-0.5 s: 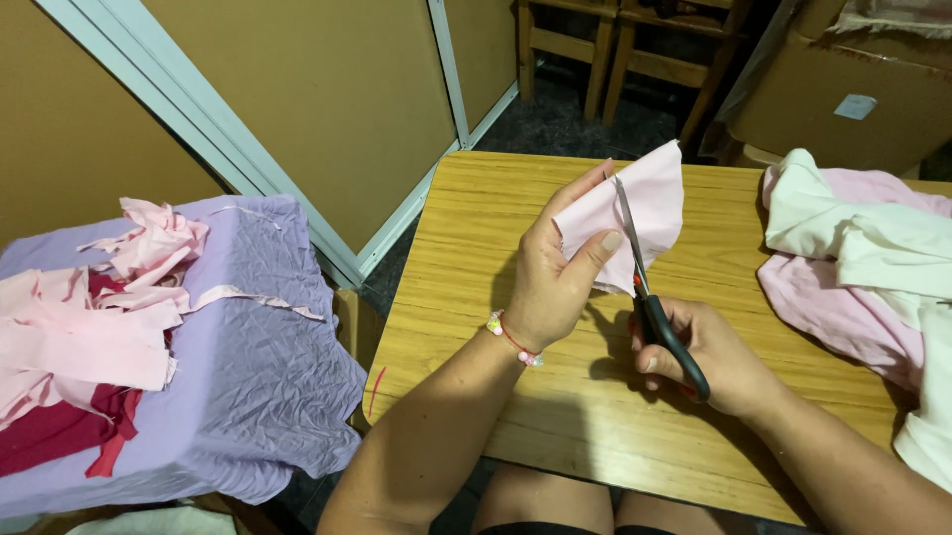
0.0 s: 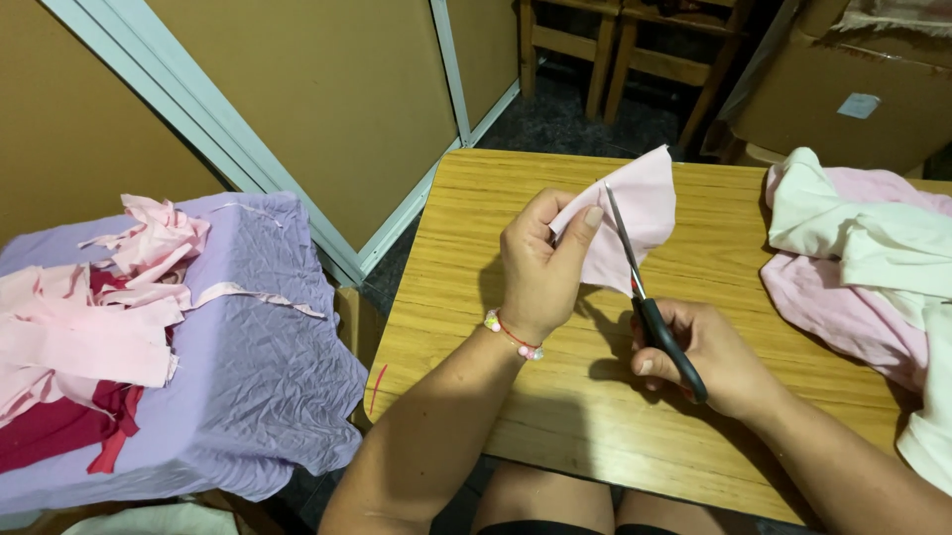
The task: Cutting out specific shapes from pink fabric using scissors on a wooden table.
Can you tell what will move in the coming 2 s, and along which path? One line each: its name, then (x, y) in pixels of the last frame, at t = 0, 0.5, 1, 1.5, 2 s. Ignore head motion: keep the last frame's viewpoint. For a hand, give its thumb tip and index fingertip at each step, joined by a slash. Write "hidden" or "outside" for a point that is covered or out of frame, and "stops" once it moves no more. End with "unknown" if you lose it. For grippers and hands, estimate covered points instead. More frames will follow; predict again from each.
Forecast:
small pink fabric piece: (619, 220) (630, 228) (632, 237) (615, 242) (621, 250)
left hand: (593, 208)/(593, 218) (608, 219)/(603, 235) (618, 224)/(612, 238) (608, 216)/(610, 223) (618, 225)/(620, 231)

